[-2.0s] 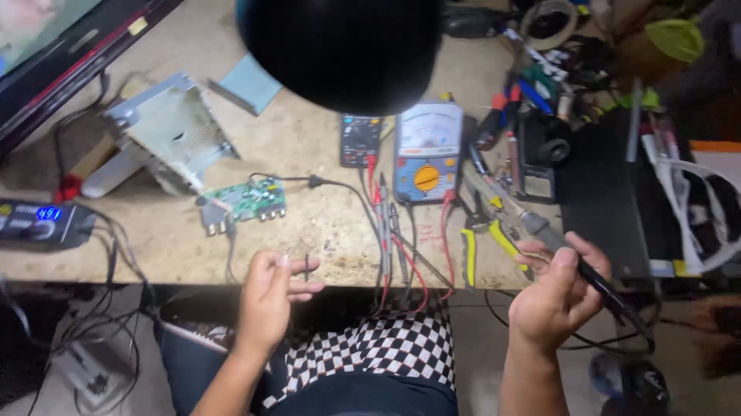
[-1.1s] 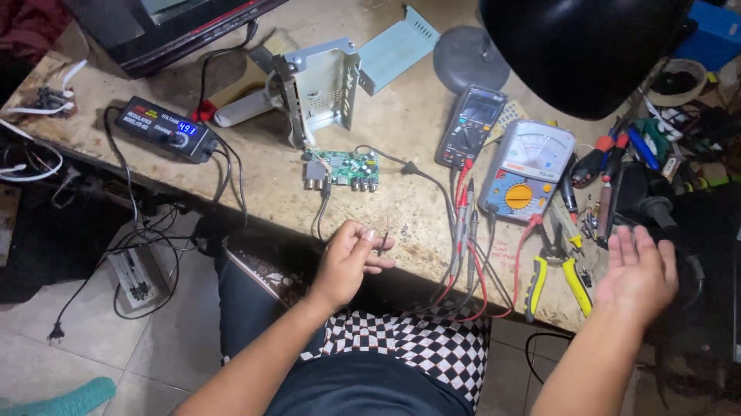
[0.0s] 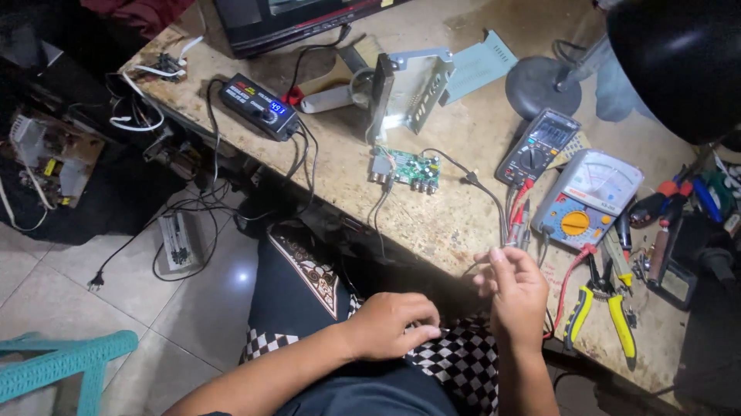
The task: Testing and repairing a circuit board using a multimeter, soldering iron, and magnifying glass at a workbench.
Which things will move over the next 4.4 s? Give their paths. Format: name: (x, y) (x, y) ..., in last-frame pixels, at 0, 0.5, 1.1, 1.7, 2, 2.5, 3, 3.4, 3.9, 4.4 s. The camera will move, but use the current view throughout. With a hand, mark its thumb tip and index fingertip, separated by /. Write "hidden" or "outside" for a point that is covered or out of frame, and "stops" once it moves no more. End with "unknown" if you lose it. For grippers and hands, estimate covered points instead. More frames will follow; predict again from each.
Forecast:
thin black cable with stripped ends: (472, 267) (426, 274) (376, 272) (243, 279) (255, 271) (268, 246) (272, 234) (279, 246) (399, 243) (428, 253)
power adapter cable with barrel plug: hidden hidden hidden hidden hidden hidden hidden (318, 178) (399, 209) (434, 235)
left hand: (435, 332)/(434, 330) (424, 283)/(434, 279) (364, 247)/(375, 249) (223, 266)/(237, 262) (240, 255)/(254, 252) (260, 243)/(275, 241) (268, 229)/(281, 232) (279, 238)/(290, 226) (397, 236)/(406, 236) (428, 256)/(431, 261)
right hand: (494, 252)/(487, 255) (429, 288)/(419, 292) (484, 285)/(476, 275) (309, 319)/(304, 294) (313, 347)/(307, 337) (304, 65)/(296, 59) (284, 42)/(293, 24) (311, 210)/(321, 182) (390, 276)/(380, 267) (433, 254)/(428, 242)

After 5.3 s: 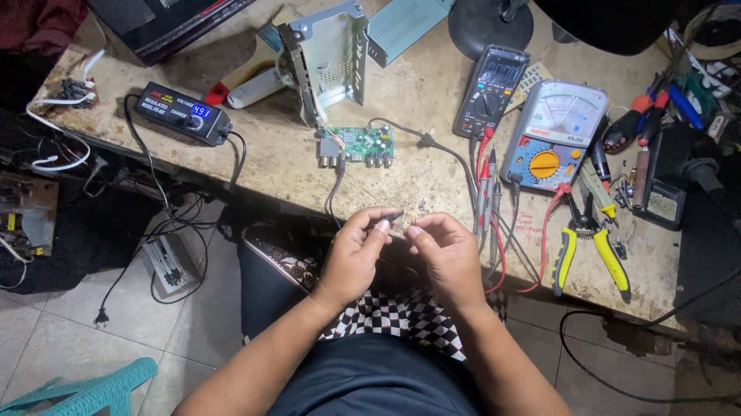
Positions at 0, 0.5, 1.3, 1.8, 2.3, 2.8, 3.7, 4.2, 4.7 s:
thin black cable with stripped ends: (410, 235) (406, 227) (407, 224) (404, 203) (403, 201) (405, 205) (407, 204) (396, 208) (391, 205)
power adapter cable with barrel plug: (391, 216) (394, 218) (396, 216) (394, 197) (398, 199) (399, 204) (407, 204) (404, 215) (402, 216)
black-tipped gray multimeter probe: (482, 202) (482, 202) (482, 202) (482, 202) (482, 202) (482, 202) (482, 202) (482, 202) (482, 185)
red-tipped gray multimeter probe: (489, 194) (489, 194) (489, 194) (489, 194) (489, 194) (489, 194) (489, 194) (489, 194) (482, 176)
left hand: (385, 220)/(397, 207) (396, 218)/(401, 204) (403, 215)/(406, 210) (399, 197)/(404, 197) (397, 195)/(402, 192) (401, 196)/(403, 194) (399, 197)/(404, 195) (395, 195)/(400, 191) (393, 194)/(398, 191)
right hand: (409, 228)/(414, 222) (403, 225)/(414, 220) (407, 224)/(425, 214) (402, 207)/(417, 190) (415, 194)/(407, 189) (412, 193)/(408, 190) (418, 206)/(414, 191) (553, 211)/(555, 197) (466, 207)/(479, 180)

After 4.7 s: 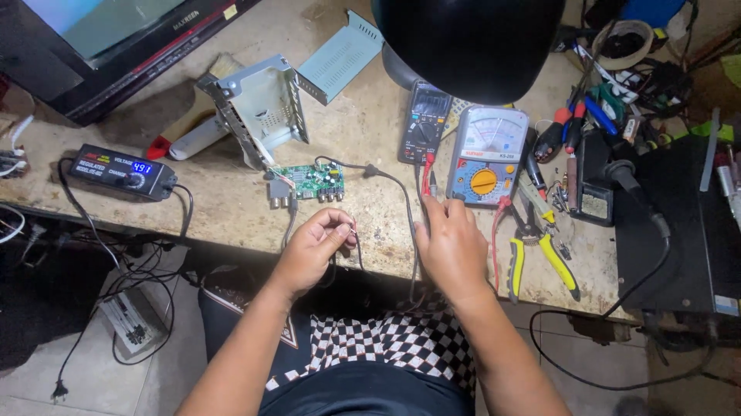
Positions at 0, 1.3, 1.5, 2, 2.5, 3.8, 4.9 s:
black-tipped gray multimeter probe: (431, 206) (365, 254) (366, 255) (370, 265) (361, 287) stops
red-tipped gray multimeter probe: (431, 196) (386, 267) (387, 267) (416, 275) (449, 269) (415, 249) (435, 245)
left hand: (347, 225)/(351, 221) (345, 221)/(347, 220) (346, 222)/(348, 221) (348, 226)/(349, 224) (349, 239)/(354, 235) stops
right hand: (419, 228)/(427, 201) (379, 282)/(384, 247) (380, 279)/(388, 246) (399, 292)/(412, 279) (417, 273)/(410, 250) (392, 248)/(384, 239) (408, 239)/(400, 222)

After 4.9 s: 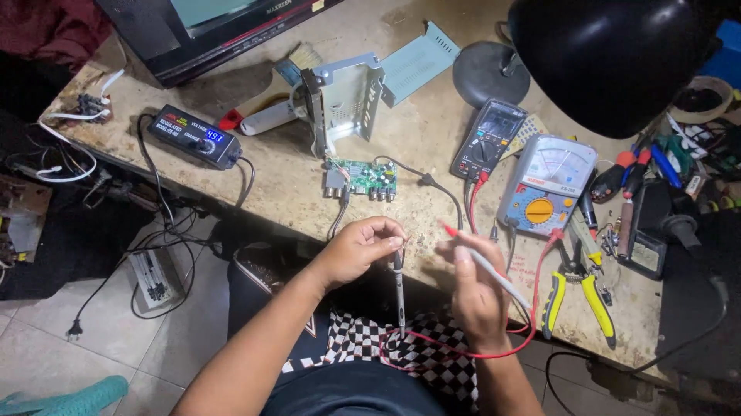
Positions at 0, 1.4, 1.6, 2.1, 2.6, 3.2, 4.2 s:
thin black cable with stripped ends: (397, 247) (338, 226) (337, 232) (325, 225) (316, 228) (333, 227) hidden
black-tipped gray multimeter probe: (399, 291) (355, 259) (352, 262) (339, 262) (331, 266) (345, 272) (340, 276)
red-tipped gray multimeter probe: (486, 265) (458, 251) stops
green circuit board: (360, 178) (368, 184) (372, 191) (367, 187) stops
left hand: (399, 244)/(404, 242) (332, 227)/(339, 224) (325, 223)/(333, 221) (315, 219)/(320, 212) (306, 218)/(314, 209) (325, 224)/(336, 220) (325, 214)/(340, 217)
right hand: (461, 253)/(455, 235) (390, 205)/(394, 148) (399, 210)/(395, 156) (474, 205)/(485, 172) (481, 284)/(481, 278) (506, 187)/(572, 149) (261, 129)/(256, 111)

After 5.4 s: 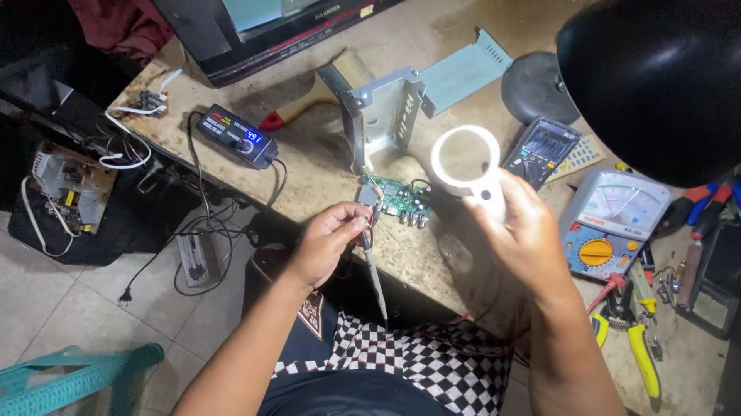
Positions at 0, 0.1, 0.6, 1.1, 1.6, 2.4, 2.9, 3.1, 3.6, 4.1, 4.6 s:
thin black cable with stripped ends: (372, 222) (370, 219) (367, 230) (363, 231) (364, 232) (362, 224) (363, 225) (362, 224) (359, 215) (357, 213) (355, 211)
black-tipped gray multimeter probe: (375, 277) (376, 276) (368, 275) (366, 276) (365, 272) (370, 263) (368, 264) (368, 264) (365, 251) (364, 245) (361, 240)
white magnifying glass: (475, 171) (442, 186) (421, 219) (407, 226) (452, 209) (492, 178) (465, 182) (453, 199) (421, 211) stops
left hand: (363, 218)/(368, 212) (363, 217)/(369, 211) (359, 217)/(364, 214) (359, 218)/(364, 218) (356, 224)/(362, 219) (353, 219)/(359, 218) (355, 222)/(362, 220) (355, 221)/(362, 222) (355, 208)/(363, 206) (351, 206)/(358, 209) (350, 203)/(359, 202)
right hand: (465, 200)/(481, 171) (447, 223)/(461, 182) (435, 244)/(435, 216) (425, 246)/(422, 219) (462, 237)/(469, 207) (493, 204)/(503, 183) (471, 208)/(476, 196) (461, 225)/(464, 209) (434, 233)/(440, 209) stops

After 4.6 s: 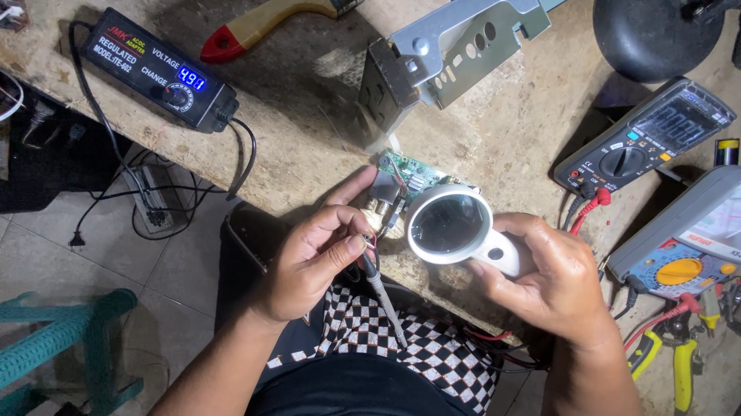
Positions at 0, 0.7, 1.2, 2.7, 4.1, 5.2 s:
white magnifying glass: (463, 231) (464, 230) (464, 231) (461, 242) (468, 244) (473, 254)
left hand: (366, 235)/(379, 229) (364, 231)/(380, 224) (367, 233)/(381, 227) (363, 242)/(370, 241) stops
right hand: (478, 264)/(492, 230) (481, 261)/(495, 231) (482, 264)/(497, 231) (477, 273)/(491, 243) (483, 272)/(498, 244) (491, 280)/(502, 248)

